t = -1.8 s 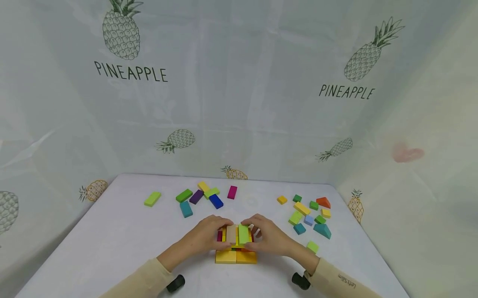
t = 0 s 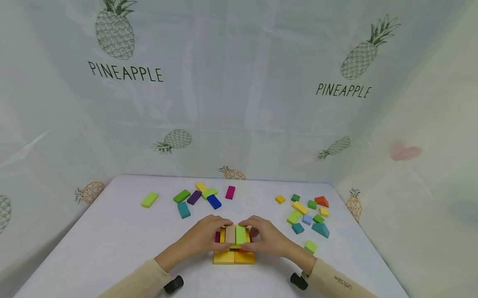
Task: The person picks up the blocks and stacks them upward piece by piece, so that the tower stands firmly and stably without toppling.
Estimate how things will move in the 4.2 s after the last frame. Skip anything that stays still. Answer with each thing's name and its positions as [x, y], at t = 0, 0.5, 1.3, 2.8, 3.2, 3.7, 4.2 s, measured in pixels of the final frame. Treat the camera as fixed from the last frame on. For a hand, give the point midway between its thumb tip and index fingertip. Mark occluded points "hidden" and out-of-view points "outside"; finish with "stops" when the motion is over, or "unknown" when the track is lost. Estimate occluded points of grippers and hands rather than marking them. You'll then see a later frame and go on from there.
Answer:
teal rectangular block: [184, 210] [184, 210] [183, 212] [233, 225] stops
left hand: [232, 239] [215, 221] [183, 215] [235, 230] stops

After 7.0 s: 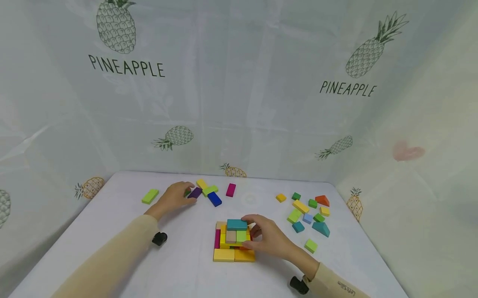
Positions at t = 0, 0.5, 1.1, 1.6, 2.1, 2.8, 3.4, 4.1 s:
purple block: [195, 194] [193, 196] [193, 204] [221, 219] [237, 233] stops
left hand: [194, 195] [190, 199] [192, 207] [221, 223] [237, 238] stops

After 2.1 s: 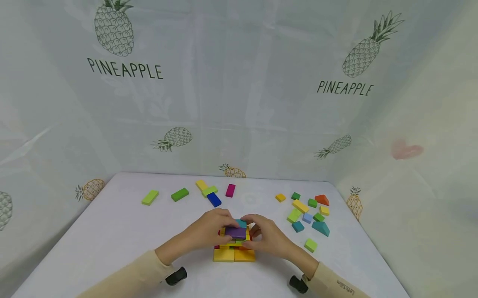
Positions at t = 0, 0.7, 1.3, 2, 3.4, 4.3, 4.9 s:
left hand: [236, 238] [236, 233] [234, 234] [234, 235] [234, 235] [227, 220] [179, 192]

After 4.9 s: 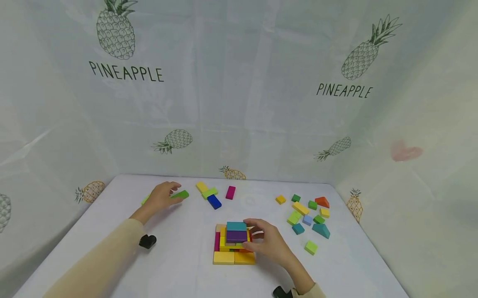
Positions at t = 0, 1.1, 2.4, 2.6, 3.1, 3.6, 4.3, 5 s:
green rectangular block: [180, 196] [229, 218] [239, 224] stops
dark blue block: [214, 202] [214, 202] [214, 202] [214, 202] [214, 202] [215, 202] [212, 209] [225, 215]
left hand: [180, 194] [229, 222] [238, 227] [235, 222] [214, 201] [216, 205] [209, 212] [222, 219]

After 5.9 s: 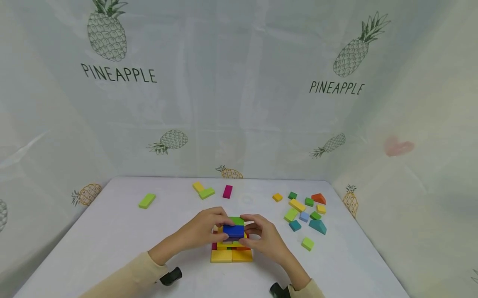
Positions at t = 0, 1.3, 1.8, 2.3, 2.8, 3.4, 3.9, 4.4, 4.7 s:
light green block: [207, 193] [207, 193] [207, 193] [207, 192] [207, 193] [204, 199] [214, 201] [229, 214] [234, 217]
left hand: [232, 237] [230, 231] [214, 202] [207, 195] [206, 195] [204, 202] [214, 206] [229, 219] [234, 222]

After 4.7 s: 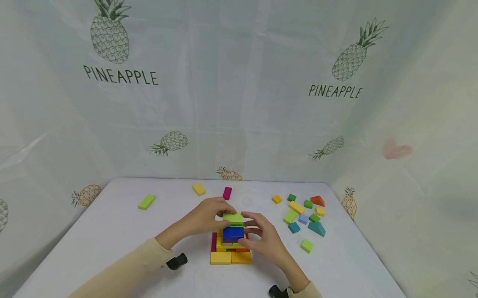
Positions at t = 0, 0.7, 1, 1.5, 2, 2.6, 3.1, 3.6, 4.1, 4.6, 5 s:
yellow rectangular block: [199, 189] [199, 189] [199, 189] [199, 189] [199, 189] [201, 191] [199, 196] [199, 200] [208, 201] [229, 218] [235, 229]
left hand: [234, 223] [235, 225] [234, 225] [226, 209] [206, 193] [200, 195] [199, 198] [198, 203] [208, 206] [228, 224] [233, 234]

